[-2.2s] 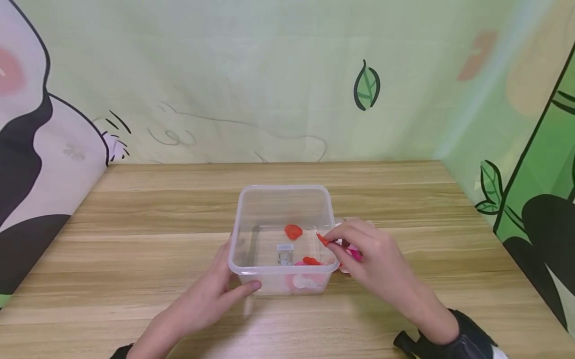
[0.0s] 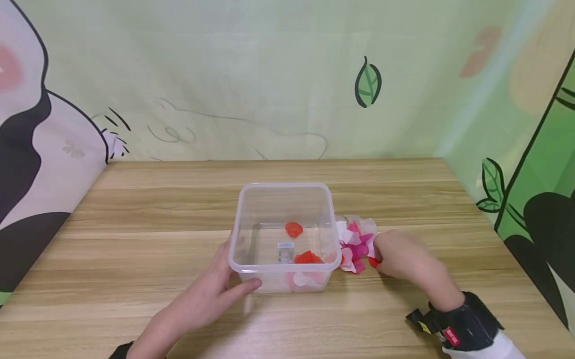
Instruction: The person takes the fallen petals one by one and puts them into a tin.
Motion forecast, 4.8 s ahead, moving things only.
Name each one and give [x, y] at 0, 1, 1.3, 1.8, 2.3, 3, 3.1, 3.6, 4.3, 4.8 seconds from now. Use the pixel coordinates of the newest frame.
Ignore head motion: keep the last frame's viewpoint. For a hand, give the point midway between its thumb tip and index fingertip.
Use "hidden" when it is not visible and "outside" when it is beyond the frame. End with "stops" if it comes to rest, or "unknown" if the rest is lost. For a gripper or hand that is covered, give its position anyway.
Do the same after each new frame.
round red petal: [375, 262] [377, 256] [377, 250] [373, 233] [374, 232] [372, 233] [372, 233] [356, 220] [321, 252] [320, 262]
right hand: [370, 259] [370, 251] [369, 243] [367, 230] [368, 230] [367, 225] [366, 226] [353, 216] [328, 232] [349, 218]

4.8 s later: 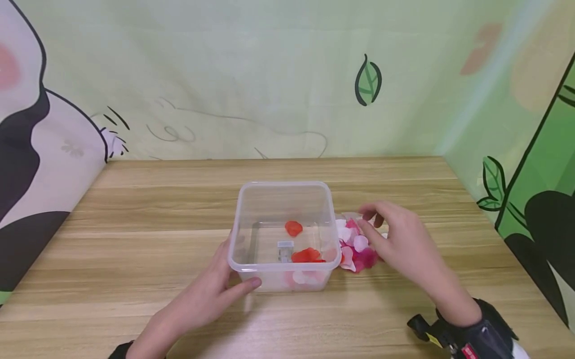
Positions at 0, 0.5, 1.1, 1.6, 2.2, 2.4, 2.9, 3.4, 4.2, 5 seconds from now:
magenta petal: [367, 258] [367, 258] [365, 258] [367, 255] [357, 230] [353, 221] [334, 226] [323, 242] hidden hidden
right hand: [349, 217] [359, 245] [360, 248] [361, 245] [356, 227] [352, 221] [337, 226] [323, 236] [363, 223] [371, 249]

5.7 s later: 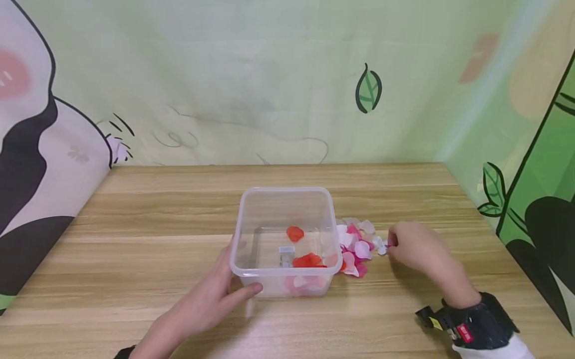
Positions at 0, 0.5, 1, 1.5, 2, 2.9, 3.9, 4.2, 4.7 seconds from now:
pink-purple petal: [389, 246] [385, 232] [367, 217] [334, 228] [313, 258] [277, 260] stops
small white petal: [380, 245] [380, 245] [380, 245] [380, 245] [380, 245] [380, 245] [390, 237] [385, 224] [356, 219]
right hand: [379, 245] [375, 233] [358, 220] [333, 232] [325, 234] [372, 235] [377, 236] [375, 226] [351, 223]

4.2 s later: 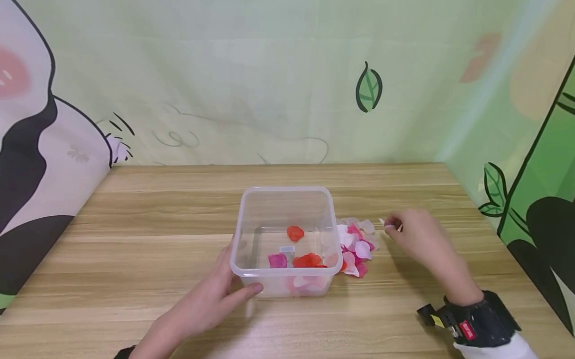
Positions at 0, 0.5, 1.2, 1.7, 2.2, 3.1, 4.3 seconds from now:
small white petal: [385, 224] [357, 219] [322, 241] [324, 262] stops
right hand: [375, 226] [352, 223] [325, 240] [338, 226] [347, 236] [345, 251] [348, 244]

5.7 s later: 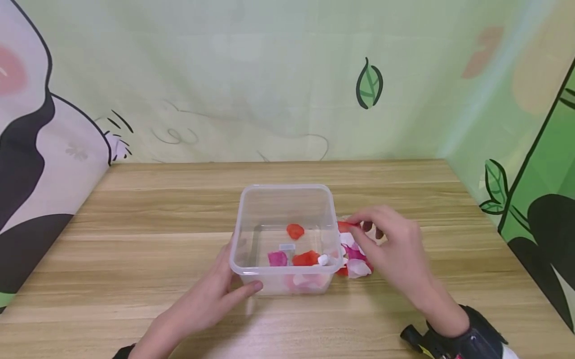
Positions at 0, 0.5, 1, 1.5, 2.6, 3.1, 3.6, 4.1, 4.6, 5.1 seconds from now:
coral-red petal: [346, 226] [328, 248] hidden hidden hidden hidden hidden hidden hidden hidden
pale pink petal: [358, 268] [358, 268] [358, 268] [358, 268] [360, 263] [358, 250] [349, 231] [328, 242] hidden hidden
right hand: [341, 223] [326, 236] [337, 231] [352, 253] [351, 253] [354, 242] [348, 224] [333, 232] [337, 229] [352, 253]

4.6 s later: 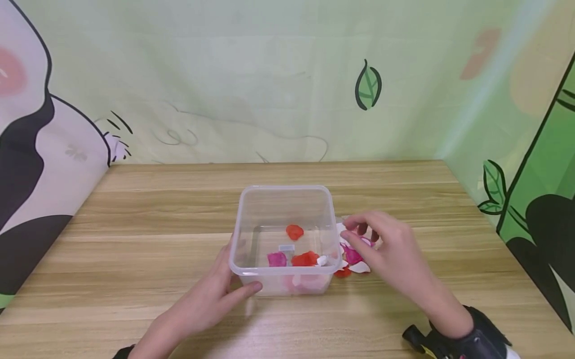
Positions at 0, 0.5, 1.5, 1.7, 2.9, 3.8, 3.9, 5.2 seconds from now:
white petal: [359, 267] [359, 267] [355, 256] [352, 246] [323, 251] [308, 257] stops
right hand: [336, 230] [351, 254] [351, 253] [348, 243] [328, 236] [354, 235] stops

